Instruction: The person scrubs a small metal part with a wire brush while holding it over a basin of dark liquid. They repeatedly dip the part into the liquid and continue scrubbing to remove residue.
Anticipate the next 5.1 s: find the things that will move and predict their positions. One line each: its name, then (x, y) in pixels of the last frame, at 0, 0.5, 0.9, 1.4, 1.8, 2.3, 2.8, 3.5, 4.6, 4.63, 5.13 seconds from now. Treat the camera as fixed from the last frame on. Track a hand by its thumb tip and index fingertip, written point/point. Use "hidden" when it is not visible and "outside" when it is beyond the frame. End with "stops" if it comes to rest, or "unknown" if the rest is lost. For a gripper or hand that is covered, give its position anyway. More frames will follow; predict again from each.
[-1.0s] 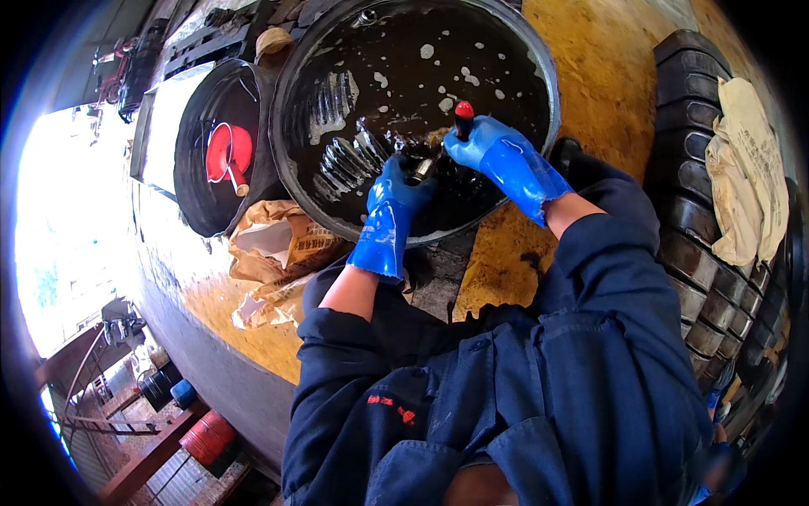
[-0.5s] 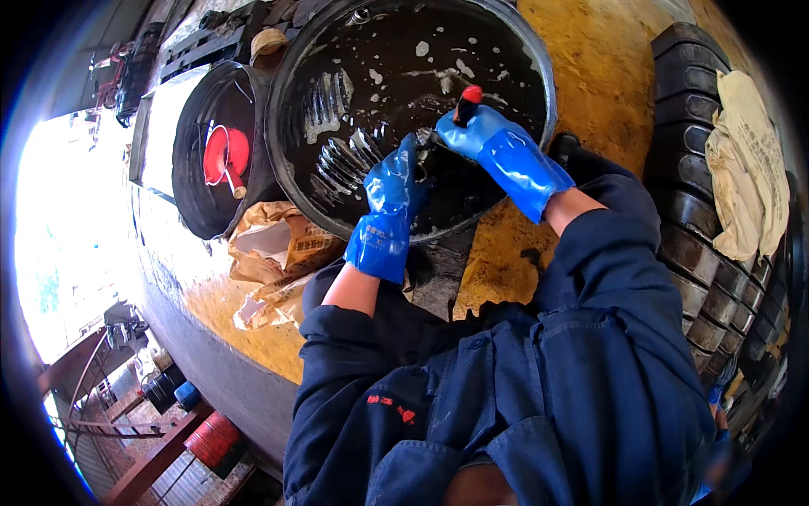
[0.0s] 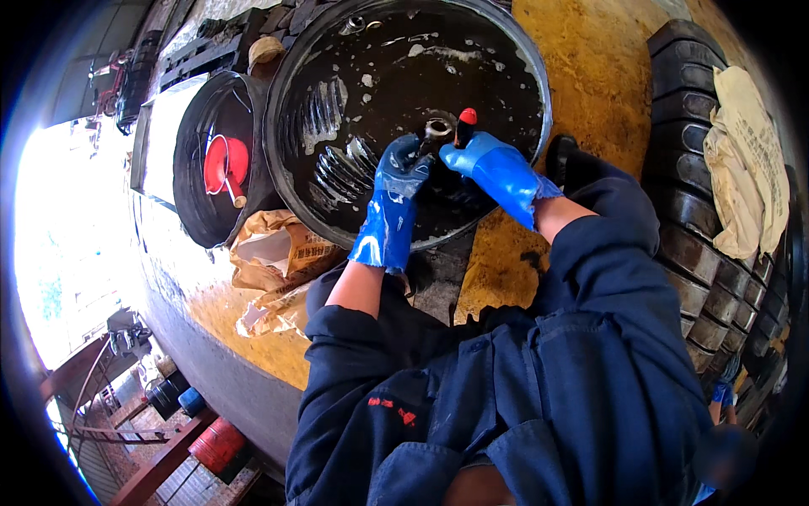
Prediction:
brush with black, red-tipped handle: (461, 139) (483, 100) (500, 86) (503, 76) (496, 84) (432, 120) (451, 133) (414, 155) (425, 149) (426, 147) (450, 121)
small cylindrical metal part: (436, 132) (444, 115) (440, 115) (435, 114) (431, 114) (381, 172) (378, 159) (380, 150) (379, 153) stops
left hand: (428, 161)/(412, 136) (451, 138)/(431, 99) (455, 146)/(445, 120) (459, 127)/(448, 121) (441, 127)/(439, 125) (380, 146)/(393, 149) (364, 135)/(384, 138) (362, 137)/(386, 130) (363, 138)/(373, 135) (366, 139)/(373, 136) (397, 172)/(385, 143)
right hand: (446, 148)/(460, 154) (469, 101)/(479, 104) (488, 89)/(492, 94) (494, 77)/(496, 82) (488, 80)/(493, 87) (408, 127)/(409, 139) (445, 132)/(462, 137) (405, 157)/(397, 146) (413, 154)/(404, 149) (419, 152)/(412, 148) (434, 122)/(434, 125)

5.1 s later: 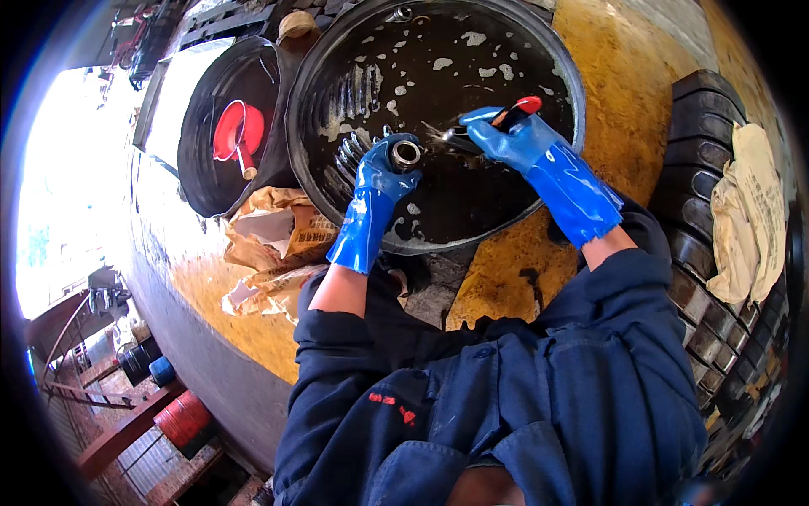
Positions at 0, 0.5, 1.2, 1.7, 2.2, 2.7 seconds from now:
brush with black, red-tipped handle: (485, 129) (488, 146) (470, 146) (491, 144) (462, 141) (474, 137)
small cylindrical metal part: (404, 154) (410, 157) (421, 162) (406, 156) (412, 160) (422, 169)
left hand: (419, 170)/(412, 139) (421, 185)/(424, 150) (418, 182)/(429, 148) (408, 167)/(409, 138) (408, 166)/(421, 138) (434, 195)/(431, 163)
right hand: (471, 127)/(468, 130) (486, 148)/(486, 143) (451, 150)/(455, 152) (478, 136)/(490, 153) (444, 137)/(448, 146) (469, 147)/(470, 146)

